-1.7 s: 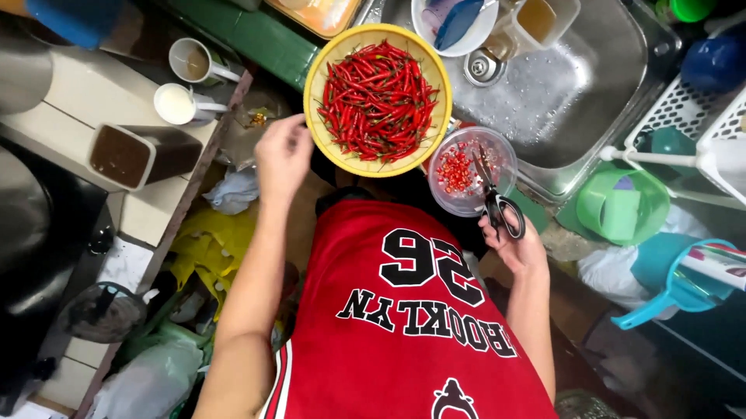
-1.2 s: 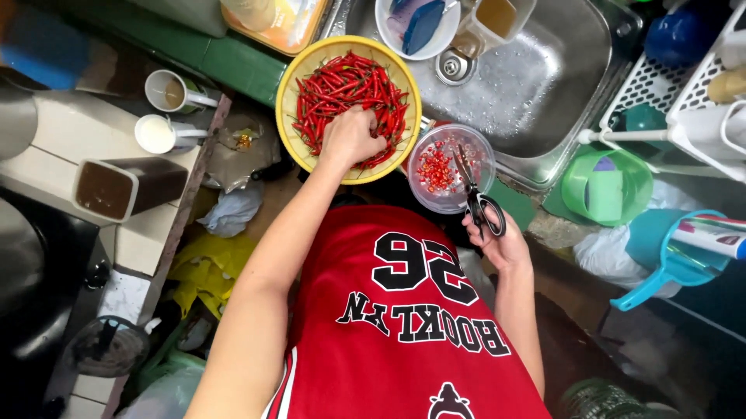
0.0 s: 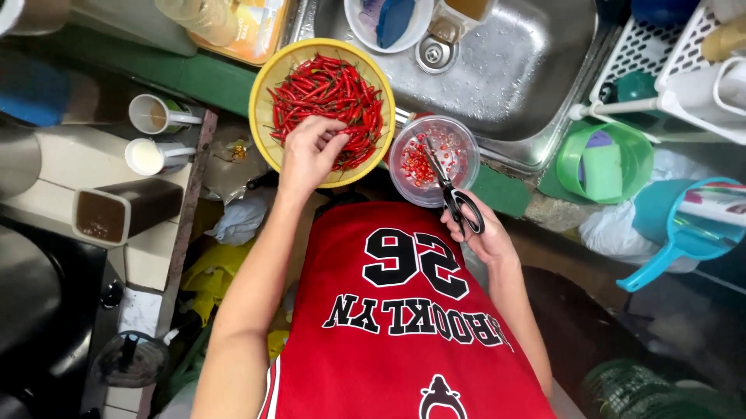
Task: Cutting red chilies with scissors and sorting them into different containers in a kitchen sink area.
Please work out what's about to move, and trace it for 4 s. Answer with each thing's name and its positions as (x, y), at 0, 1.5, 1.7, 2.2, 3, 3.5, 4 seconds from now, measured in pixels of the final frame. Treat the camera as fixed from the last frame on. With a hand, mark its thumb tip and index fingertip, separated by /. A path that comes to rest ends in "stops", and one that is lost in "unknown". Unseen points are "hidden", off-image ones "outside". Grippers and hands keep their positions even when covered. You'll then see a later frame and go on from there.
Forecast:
red chili pepper: (330, 135) (424, 167) (426, 170) (425, 168) (427, 166) (428, 165) (429, 159)
left hand: (347, 139)/(347, 129) (422, 177)/(421, 170) (426, 179)/(424, 172) (427, 178)/(425, 172) (435, 177)/(428, 170) (434, 172)/(431, 168) (434, 164)/(431, 162)
right hand: (462, 208)/(450, 189) (467, 208)/(457, 212) (460, 211)/(455, 209) (460, 214)/(454, 209) (460, 211)/(451, 200) (460, 205)/(452, 195) (460, 199)/(449, 188)

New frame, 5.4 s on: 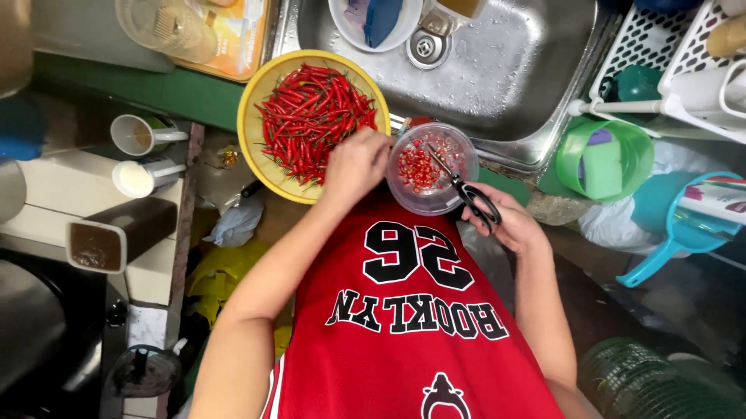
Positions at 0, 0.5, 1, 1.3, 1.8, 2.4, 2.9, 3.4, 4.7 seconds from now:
black-handled scissors: (459, 185) (443, 186) (433, 195) (440, 192) (459, 191) (454, 207) (456, 209) (456, 209) (452, 197)
red chili pepper: hidden hidden hidden hidden (311, 150) (427, 179) (429, 174) (430, 176) hidden
left hand: (387, 155)/(392, 151) (327, 120)/(326, 109) (339, 129)/(331, 120) (341, 128)/(334, 120) (332, 150)/(322, 146) (426, 189)/(428, 182) (431, 185)/(430, 177) (434, 185)/(431, 178) (328, 110)/(324, 108)
right hand: (476, 200)/(463, 186) (454, 200)/(448, 184) (441, 210)/(437, 194) (449, 209)/(443, 193) (471, 209)/(461, 190) (464, 230)/(453, 204) (468, 230)/(455, 208) (467, 229)/(457, 207) (467, 211)/(453, 191)

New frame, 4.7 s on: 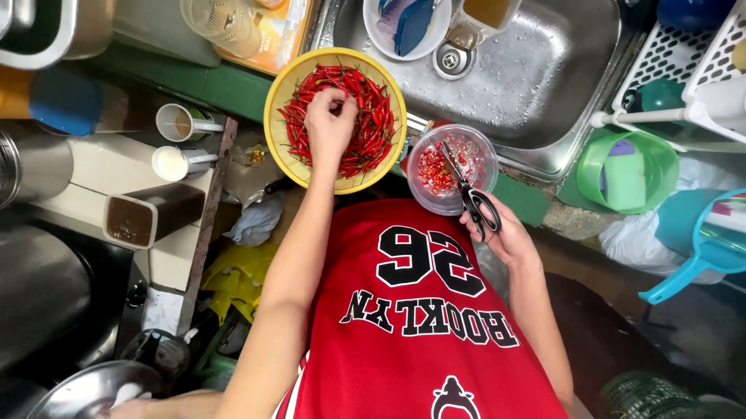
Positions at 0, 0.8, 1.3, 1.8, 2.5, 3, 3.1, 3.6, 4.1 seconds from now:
black-handled scissors: (466, 191) (466, 189) (459, 175) (464, 169) (544, 219) stops
yellow colander of red chilies: (336, 121) (336, 121) (336, 121) (336, 121) (336, 121) (336, 121) (336, 121) (330, 126) (315, 120)
lime green plastic bowl: outside outside hidden hidden (440, 154) (529, 113) (541, 108) (503, 102) (385, 134)
left hand: (352, 102)/(349, 101) (327, 85)/(327, 56) unknown
right hand: (481, 206)/(468, 188) (472, 219)/(477, 186) (464, 204)/(473, 177) (476, 199)/(480, 180) (515, 148)/(467, 134) (553, 153)/(568, 130) (558, 150)/(578, 124) (525, 149)/(531, 115) (429, 162)/(436, 131)

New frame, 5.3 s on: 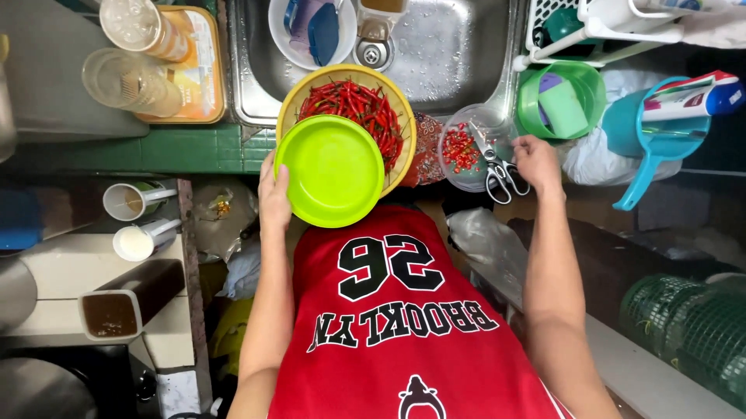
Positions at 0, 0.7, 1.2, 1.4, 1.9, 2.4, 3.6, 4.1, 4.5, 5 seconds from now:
yellow colander of red chilies: (347, 126) (370, 133) stops
clear plastic tub of chopped chilies: (478, 148) (491, 145) (491, 145) (491, 145) (480, 146) (490, 146) (497, 142) stops
lime green plastic bowl: (330, 170) (261, 185) (259, 163) (255, 154) stops
pair of red chilies: hidden hidden hidden hidden hidden hidden hidden (295, 122) (252, 142) (252, 142)
left hand: (281, 166)/(285, 152) (221, 210)/(220, 198) (234, 194)/(232, 187) (242, 187)/(235, 184) (349, 172)/(365, 169) (360, 131)/(369, 122) (392, 112)/(383, 88) (311, 124)/(311, 105) (301, 132)/(289, 113) (383, 126)/(386, 109)
right hand: (517, 148)/(512, 144) (539, 139)/(542, 126) (437, 115)/(425, 102) (433, 118)/(425, 103) (486, 123)/(481, 106) (512, 156)/(509, 140) (509, 149)/(503, 135) (508, 145)/(501, 131) (504, 146)/(499, 133) (505, 151)/(500, 138)

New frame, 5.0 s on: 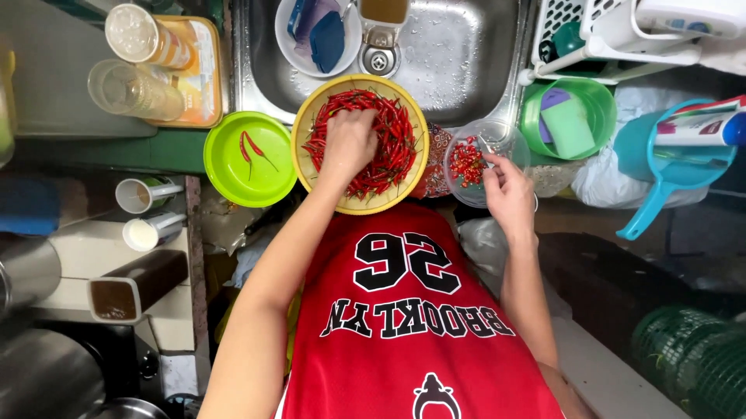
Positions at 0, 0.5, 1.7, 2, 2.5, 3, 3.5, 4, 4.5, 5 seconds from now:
red chili pepper: hidden hidden hidden hidden hidden hidden (388, 160) (343, 170) (241, 156) (252, 157)
left hand: (372, 138)/(376, 121) (371, 139)/(363, 131) (346, 182)/(339, 180) (345, 180)/(341, 178) (344, 177)/(333, 164) (330, 179)/(327, 165) (348, 182)/(346, 178) (332, 182)/(325, 169) (235, 168)/(223, 150) (318, 159)/(324, 158)
right hand: (490, 172)/(486, 158) (489, 171)/(484, 157) (389, 153)/(385, 155) (399, 151)/(398, 146) (392, 142)/(396, 143) (404, 137)/(398, 125) (391, 164)/(391, 159) (349, 171)/(348, 151) (369, 123)/(376, 123) (377, 150)/(378, 148)

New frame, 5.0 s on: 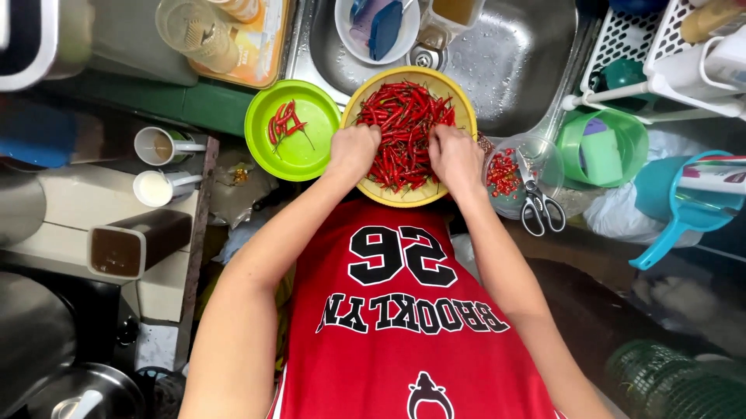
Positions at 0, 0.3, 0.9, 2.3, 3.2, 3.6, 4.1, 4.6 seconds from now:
left hand: (366, 142)/(370, 142) (362, 138)/(364, 132) (372, 116)/(373, 102) (260, 130)/(256, 116) (329, 151)/(333, 143) (361, 139)/(363, 143) (354, 126)/(356, 123) (285, 149)/(282, 140)
right hand: (431, 142)/(430, 140) (418, 106)/(419, 99) (413, 111)/(413, 105) (383, 156)/(390, 152) (367, 170)/(375, 172) (415, 170)/(411, 162) (378, 176)/(378, 172) (373, 157)/(371, 151)

